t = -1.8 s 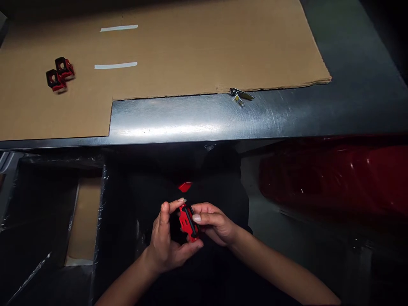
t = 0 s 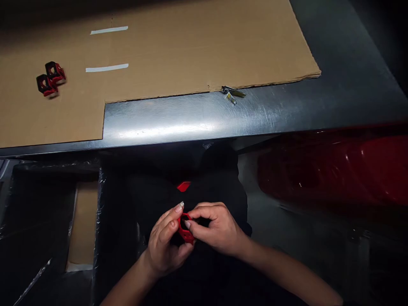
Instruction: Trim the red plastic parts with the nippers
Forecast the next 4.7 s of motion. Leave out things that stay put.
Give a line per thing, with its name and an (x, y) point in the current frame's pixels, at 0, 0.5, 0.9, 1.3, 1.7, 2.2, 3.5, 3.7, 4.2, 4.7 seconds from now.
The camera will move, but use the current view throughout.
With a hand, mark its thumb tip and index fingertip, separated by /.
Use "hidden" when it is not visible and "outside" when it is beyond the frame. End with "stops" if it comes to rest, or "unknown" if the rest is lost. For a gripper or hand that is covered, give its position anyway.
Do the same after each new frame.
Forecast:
red and black plastic case: (186, 229) (187, 230) (187, 230) (186, 230) (186, 229) (184, 229) (167, 226) (168, 229) (173, 229) (185, 228)
small metal nippers: (231, 94) (231, 94) (231, 94) (231, 94) (231, 94) (231, 94) (233, 96) (232, 96) (198, 204) (200, 231)
left hand: (190, 233)/(178, 222) (192, 235)/(180, 222) (190, 234)/(180, 223) (189, 233)/(178, 221) (189, 233)/(178, 218) (190, 237)/(174, 214) (170, 250)/(159, 206) (175, 253)/(159, 211) (183, 252)/(163, 208) (194, 253)/(171, 203)
right hand: (186, 222)/(183, 226) (189, 224)/(186, 233) (190, 224)/(186, 233) (188, 224)/(188, 235) (188, 223)/(189, 234) (186, 223)/(187, 229) (221, 109)/(237, 92) (223, 102)/(239, 93) (212, 204)/(201, 199) (203, 240)/(199, 240)

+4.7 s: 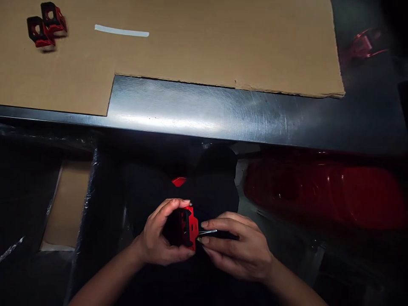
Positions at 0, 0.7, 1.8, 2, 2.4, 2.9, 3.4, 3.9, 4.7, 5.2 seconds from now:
red and black plastic case: (189, 228) (184, 225) (167, 213) (161, 215) (163, 217) (166, 218) (186, 235) (181, 231) (180, 225) (178, 224)
small metal nippers: (207, 234) (200, 236) (190, 218) (202, 204) (270, 120) (257, 115) (201, 237) (195, 240) (192, 236) (192, 238)
left hand: (194, 253)/(178, 200) (190, 253)/(172, 199) (174, 238)/(166, 197) (168, 239)/(156, 201) (170, 246)/(153, 206) (174, 240)/(156, 207) (195, 260)/(180, 209) (192, 257)/(178, 208) (190, 248)/(178, 202) (190, 250)/(179, 203)
right hand: (206, 241)/(202, 242) (200, 242)/(196, 243) (197, 227)/(197, 226) (205, 214)/(208, 209) (266, 130)/(277, 127) (257, 123)/(265, 121) (202, 245)/(202, 245) (201, 249)/(199, 247) (198, 246)/(196, 242) (197, 243)/(193, 242)

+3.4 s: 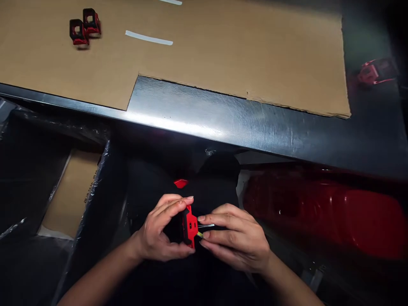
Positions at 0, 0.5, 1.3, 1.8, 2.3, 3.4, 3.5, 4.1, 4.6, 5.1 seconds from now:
red and black plastic case: (190, 227) (185, 224) (184, 218) (182, 218) (173, 209) (182, 220) (182, 219) (181, 217) (180, 216) (179, 214)
small metal nippers: (205, 229) (206, 231) (203, 228) (202, 229) (206, 211) (202, 227) (202, 228) (201, 227) (198, 227) (199, 221)
left hand: (196, 253)/(188, 202) (193, 251)/(185, 201) (192, 242)/(185, 196) (191, 244)/(185, 197) (176, 230)/(162, 188) (185, 238)/(178, 195) (185, 239)/(177, 194) (186, 240)/(177, 193) (184, 239)/(172, 191) (184, 238)/(169, 189)
right hand: (205, 239)/(205, 238) (203, 242)/(202, 240) (200, 239)/(199, 236) (199, 238)/(196, 236) (208, 221)/(211, 221) (197, 240)/(194, 239) (198, 240)/(193, 239) (195, 240)/(192, 237) (195, 237)/(188, 236) (197, 229)/(191, 230)

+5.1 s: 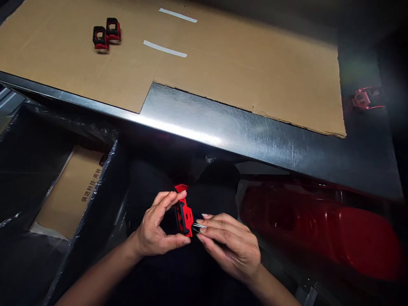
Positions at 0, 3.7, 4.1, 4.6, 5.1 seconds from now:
red and black plastic case: (184, 217) hidden hidden (187, 203) (181, 215)
small metal nippers: (200, 226) (272, 123) stops
red and black plastic case: (367, 99) (377, 93) (376, 146) (212, 213) (207, 218)
right hand: (202, 233)/(197, 233) (397, 90)/(398, 91) (334, 155)/(342, 145) (191, 227)/(203, 188) (182, 240)/(191, 198)

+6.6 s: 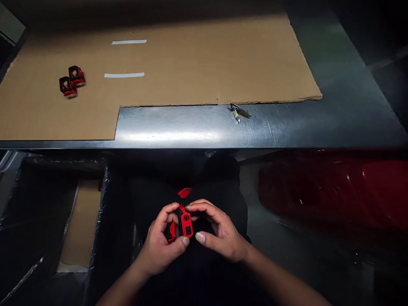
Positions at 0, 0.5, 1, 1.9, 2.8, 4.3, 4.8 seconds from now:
red and black plastic case: (172, 231) (172, 233) (169, 229) (175, 233) (179, 238) (179, 235) (166, 231)
red and black plastic case: (186, 223) (187, 220) (184, 219) (187, 224) (193, 228) (192, 228) (179, 223)
left hand: (188, 238)/(180, 205) (181, 229)/(185, 206) (185, 233)/(176, 200) (191, 233)/(177, 207) (186, 227)/(172, 234) (193, 242)/(189, 205) (184, 243)/(178, 204)
right hand: (197, 237)/(188, 209) (195, 236)/(189, 227) (191, 241)/(189, 234) (198, 233)/(193, 217) (194, 237)/(190, 224) (190, 234)/(190, 226) (207, 176)/(208, 168)

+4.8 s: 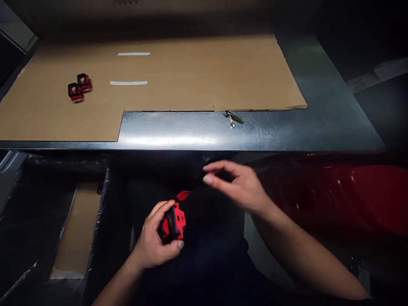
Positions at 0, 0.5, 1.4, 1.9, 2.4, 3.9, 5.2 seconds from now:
red and black plastic case: (165, 229) (167, 232) (174, 230) (173, 229) (174, 230) (171, 229) (160, 228)
small metal nippers: (233, 117) (242, 120) (202, 230) (200, 227) (202, 227) (199, 228) (196, 206)
red and black plastic case: (178, 221) (179, 224) (189, 225) (187, 224) (188, 224) (185, 222) (170, 221)
left hand: (183, 240)/(177, 203) (185, 239)/(176, 201) (187, 238)/(184, 203) (187, 236)/(182, 202) (187, 236)/(183, 202) (185, 232)/(182, 201) (180, 238)/(162, 207)
right hand: (204, 175)/(205, 169) (237, 124)/(239, 120) (202, 248)/(198, 240) (200, 241)/(200, 238) (201, 240)/(200, 238) (197, 239)/(194, 238) (202, 214)/(202, 213)

